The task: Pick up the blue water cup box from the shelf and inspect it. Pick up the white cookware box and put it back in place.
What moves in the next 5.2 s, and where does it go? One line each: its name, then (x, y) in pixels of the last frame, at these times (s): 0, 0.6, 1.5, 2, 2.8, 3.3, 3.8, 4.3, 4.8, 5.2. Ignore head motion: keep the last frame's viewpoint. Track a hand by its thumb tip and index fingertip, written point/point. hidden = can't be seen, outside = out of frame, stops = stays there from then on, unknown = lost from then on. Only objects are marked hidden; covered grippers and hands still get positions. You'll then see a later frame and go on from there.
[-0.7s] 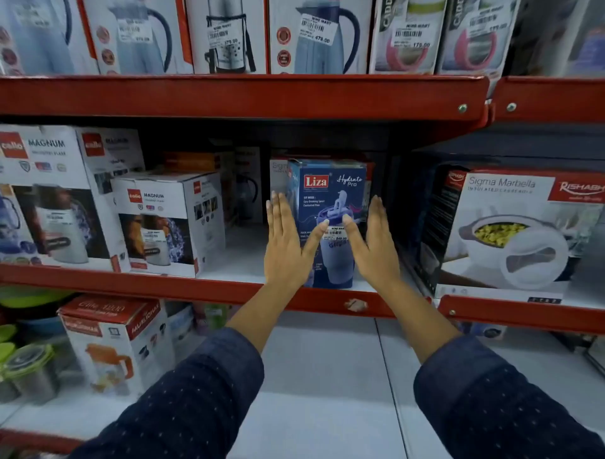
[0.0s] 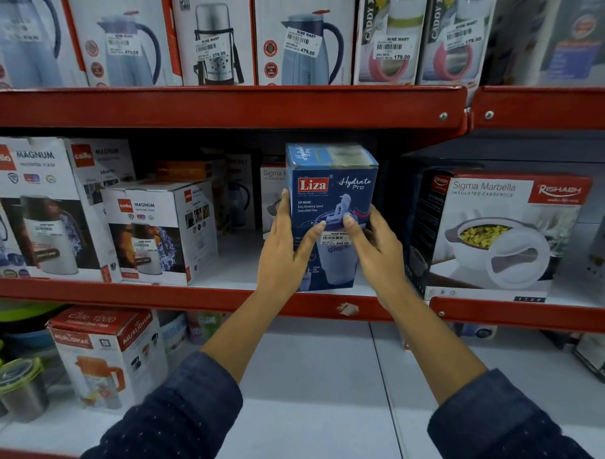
blue Liza water cup box: (330, 220) (344, 277) (342, 437) (338, 405) (335, 380) stops
white Rishabh casserole box: (501, 237) (501, 237) (501, 237) (501, 237) (501, 237) (501, 237) (495, 240) (481, 228) (441, 240) (364, 234)
left hand: (321, 223)/(287, 188) (324, 280)/(301, 238) (328, 416)/(316, 382) (323, 432)/(305, 390) (378, 373)/(348, 318) (458, 251)/(424, 202) (466, 239)/(430, 207) (442, 220)/(423, 188) (390, 238)/(376, 200) (310, 229)/(299, 195)
right hand: (347, 219)/(350, 201) (380, 279)/(384, 246) (371, 426)/(373, 394) (354, 437)/(359, 411) (392, 363)/(420, 323) (493, 242)/(549, 210) (519, 223)/(566, 216) (516, 217)/(590, 182) (472, 237)/(553, 192) (398, 237)/(455, 195)

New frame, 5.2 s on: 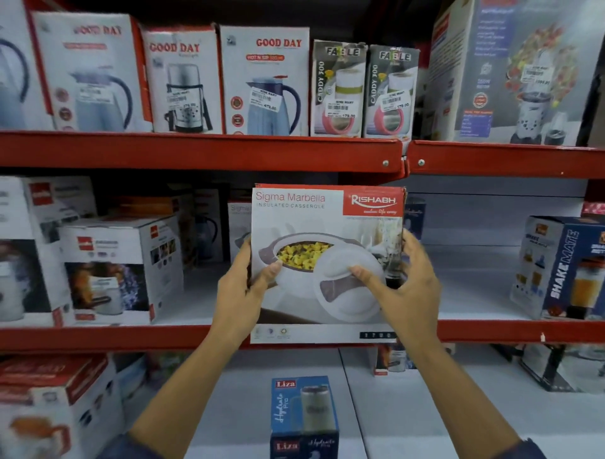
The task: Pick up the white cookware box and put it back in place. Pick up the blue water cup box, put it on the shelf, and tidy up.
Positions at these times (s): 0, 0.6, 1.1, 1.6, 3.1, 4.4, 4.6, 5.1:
blue Liza water cup box: (304, 421) (304, 421) (304, 421) (304, 421) outside (433, 258) (432, 263) (425, 263)
white Rishabh casserole box: (326, 265) (275, 261) stops
left hand: (277, 263)/(266, 231) (230, 262)/(219, 237) (236, 268)/(222, 245) (251, 342)/(231, 316) (305, 433)/(301, 407) (417, 244)/(397, 225) (422, 244)/(402, 228) (416, 240)/(395, 226)
right hand: (355, 267)/(401, 229) (301, 263)/(333, 234) (301, 268)/(329, 241) (305, 344)/(330, 310) (361, 435)/(362, 405) (458, 247)/(457, 228) (457, 249)/(452, 235) (448, 247)/(446, 234)

